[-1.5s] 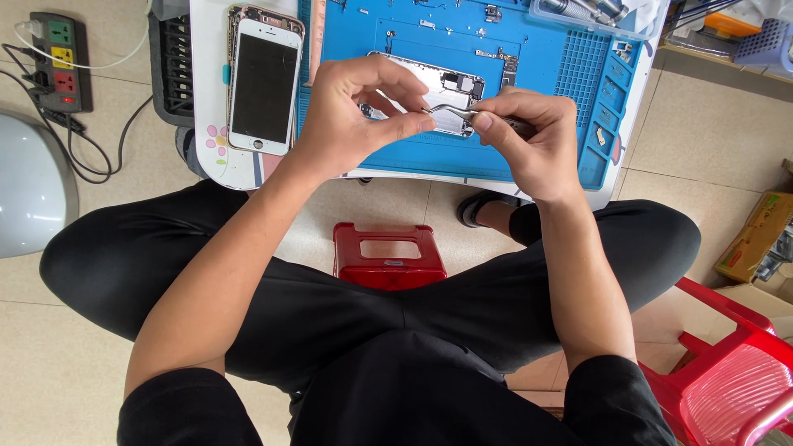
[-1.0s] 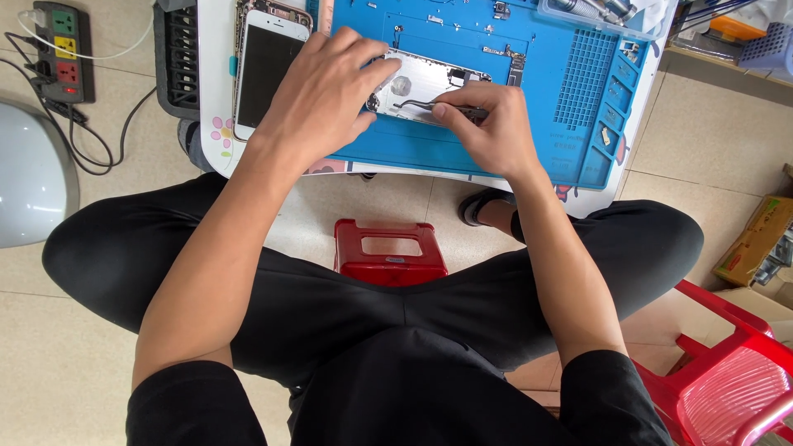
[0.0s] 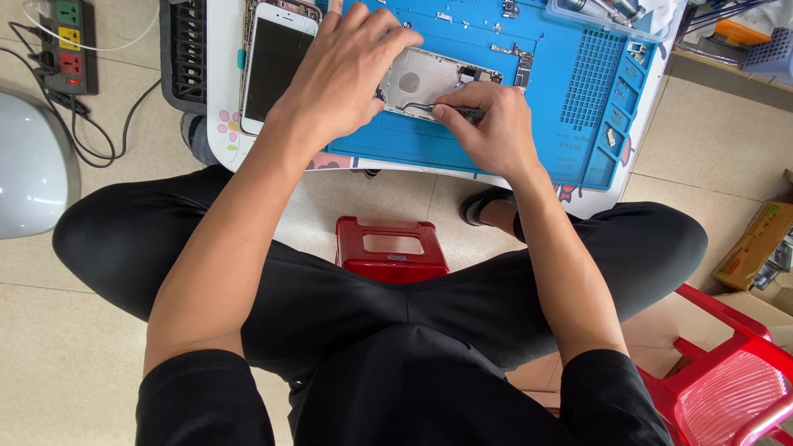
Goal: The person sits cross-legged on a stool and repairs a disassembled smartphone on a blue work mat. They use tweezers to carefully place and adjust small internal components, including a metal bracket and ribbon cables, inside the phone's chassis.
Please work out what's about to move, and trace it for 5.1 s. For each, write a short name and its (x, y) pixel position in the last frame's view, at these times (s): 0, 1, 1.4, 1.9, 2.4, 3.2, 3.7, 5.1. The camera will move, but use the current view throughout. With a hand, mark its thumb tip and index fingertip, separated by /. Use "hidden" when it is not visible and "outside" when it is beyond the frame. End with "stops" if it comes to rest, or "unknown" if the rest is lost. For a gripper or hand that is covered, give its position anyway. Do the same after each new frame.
curved metal tweezers: (444, 110) (441, 116) (443, 116) (440, 117) (442, 117) (447, 115) (445, 115) (460, 111)
left hand: (378, 103)/(414, 40) (370, 78)/(416, 55) (373, 77)/(417, 54) (383, 92)/(385, 103) (376, 94)/(393, 99) (378, 96)/(390, 100) stops
right hand: (438, 105)/(435, 109) (431, 113)/(432, 114) (432, 115)/(433, 114) (429, 117)/(431, 114) (430, 116)/(433, 113) (434, 111)/(434, 113) (433, 111)/(434, 113) (450, 105)/(451, 109)

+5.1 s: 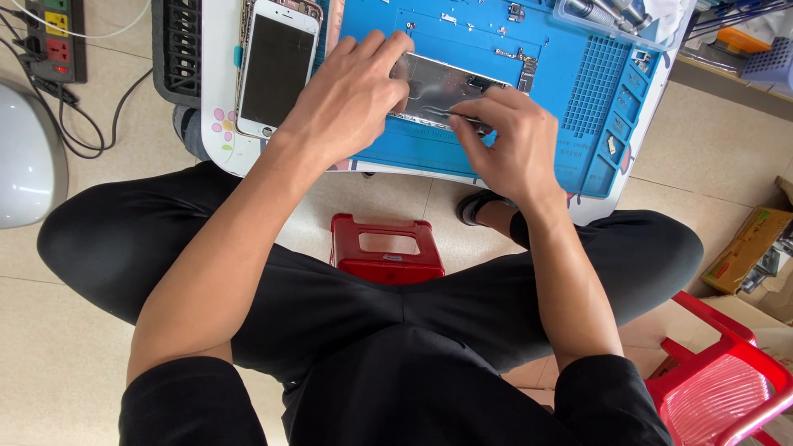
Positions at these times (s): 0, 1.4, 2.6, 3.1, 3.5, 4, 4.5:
curved metal tweezers: (463, 118) (532, 70) (582, 86) (589, 94) (597, 92) (594, 91) (526, 75)
left hand: (381, 95)/(387, 103) (381, 116)/(415, 55) unknown
right hand: (453, 112)/(455, 115) (536, 70)/(532, 77) (588, 88)/(584, 94) (593, 97)/(588, 103) (600, 96)/(598, 100) (600, 98)/(598, 102) (529, 78)/(525, 72)

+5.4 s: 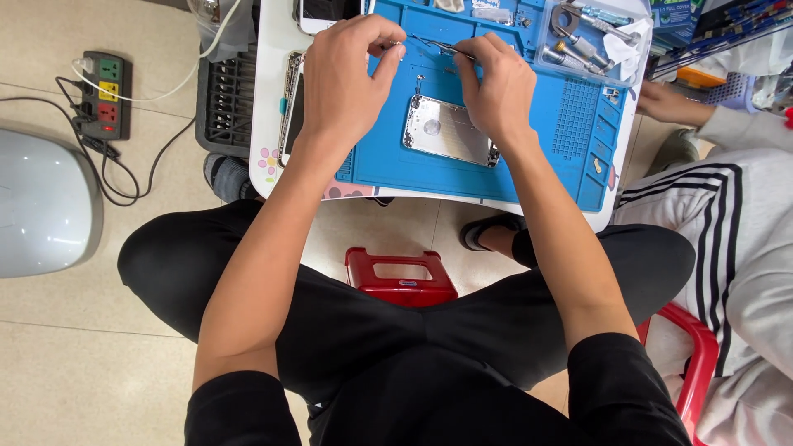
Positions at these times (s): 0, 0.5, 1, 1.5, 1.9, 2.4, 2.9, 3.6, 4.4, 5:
curved metal tweezers: (454, 50) (554, 123) (583, 155) (595, 138) (584, 144) (574, 119) (580, 121) (582, 163) (486, 153) (558, 129)
tiny metal bracket: (396, 45) (469, 95) (482, 111) (466, 119) (474, 128) (463, 127) (439, 116) (471, 127) (449, 131) (460, 125)
left hand: (398, 45)/(402, 43) (466, 91)/(474, 87) (480, 111)/(485, 107) (463, 119)/(467, 115) (470, 128)/(477, 130) (450, 127)/(462, 127) (430, 119)/(436, 120) (459, 124)/(470, 129) (432, 130)/(445, 131) (446, 121)/(458, 128)
right hand: (462, 54)/(457, 52) (564, 126)/(556, 128) (584, 155)/(578, 154) (597, 146)/(593, 142) (572, 139)/(562, 148) (587, 118)/(558, 122) (580, 124)/(569, 129) (579, 159)/(571, 163) (478, 151)/(473, 146) (554, 130)/(549, 126)

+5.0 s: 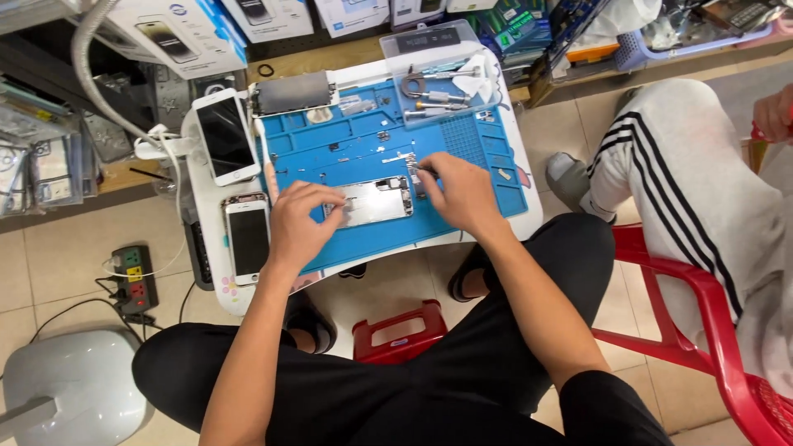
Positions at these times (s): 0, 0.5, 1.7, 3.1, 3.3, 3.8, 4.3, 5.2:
curved metal tweezers: (425, 171) (398, 198) (370, 212) (373, 212) (379, 205) (374, 216) (372, 209) (355, 210)
tiny metal bracket: (348, 202) (343, 218) (343, 216) (344, 213) (344, 212) (353, 221) (336, 221) (334, 218)
left hand: (336, 204)/(346, 205) (332, 219)/(341, 218) (337, 219)/(343, 214) (337, 214)/(343, 210) (335, 216)/(343, 210) (345, 221)/(348, 218) (334, 222)/(335, 215) (337, 231)/(327, 222)
right hand: (421, 174)/(419, 171) (387, 201)/(386, 196) (362, 213)/(358, 213) (362, 210)/(359, 208) (368, 206)/(362, 203) (359, 224)/(356, 220) (355, 220)/(355, 218) (346, 215)/(346, 214)

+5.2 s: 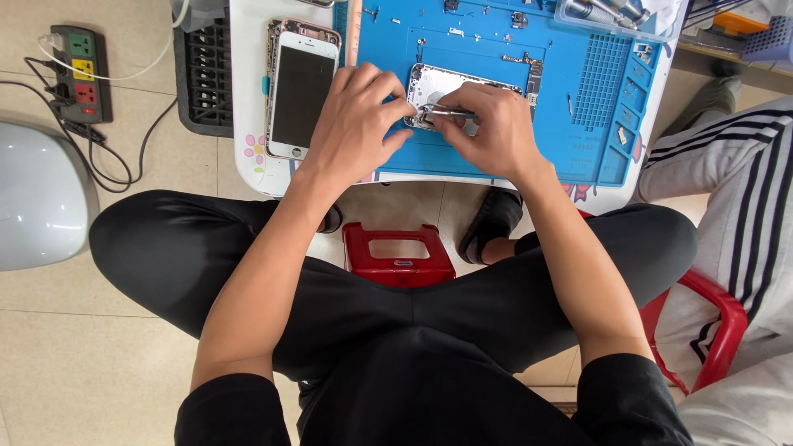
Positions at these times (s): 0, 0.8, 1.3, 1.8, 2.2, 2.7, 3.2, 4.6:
curved metal tweezers: (454, 113) (437, 123) (432, 128) (436, 124) (426, 130) (437, 155) (599, 116) (584, 131)
right hand: (439, 115)/(439, 112) (427, 126)/(423, 120) (425, 126)/(423, 122) (425, 127)/(422, 119) (425, 130)/(421, 121) (432, 150)/(419, 124) (590, 122)/(572, 114) (570, 129)/(572, 132)

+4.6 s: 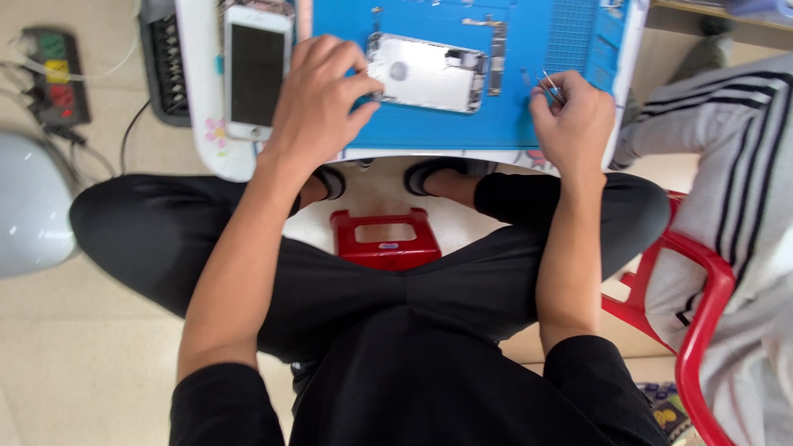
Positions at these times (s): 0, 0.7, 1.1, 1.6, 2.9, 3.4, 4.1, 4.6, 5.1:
curved metal tweezers: (554, 92) (535, 72) (528, 96) (477, 110) (554, 115) stops
thin antenna cable: (525, 78) hidden hidden (440, 128) (410, 88) (405, 91) (397, 92) (392, 92) (387, 93)
left hand: (381, 100)/(377, 86) (378, 97)/(375, 88) (423, 120)/(426, 106) (435, 138)/(438, 132) (394, 85)/(390, 89) (398, 85)/(392, 92) (377, 92)/(382, 79) (376, 90)/(372, 94) (378, 91)/(376, 91)
right hand: (542, 93)/(545, 95) (534, 70)/(532, 70) (508, 95)/(502, 103) (455, 116)/(452, 120) (430, 92)/(428, 76) (414, 90)/(416, 91) (416, 84)/(408, 90) (410, 89)/(402, 92) (411, 89)/(396, 94)

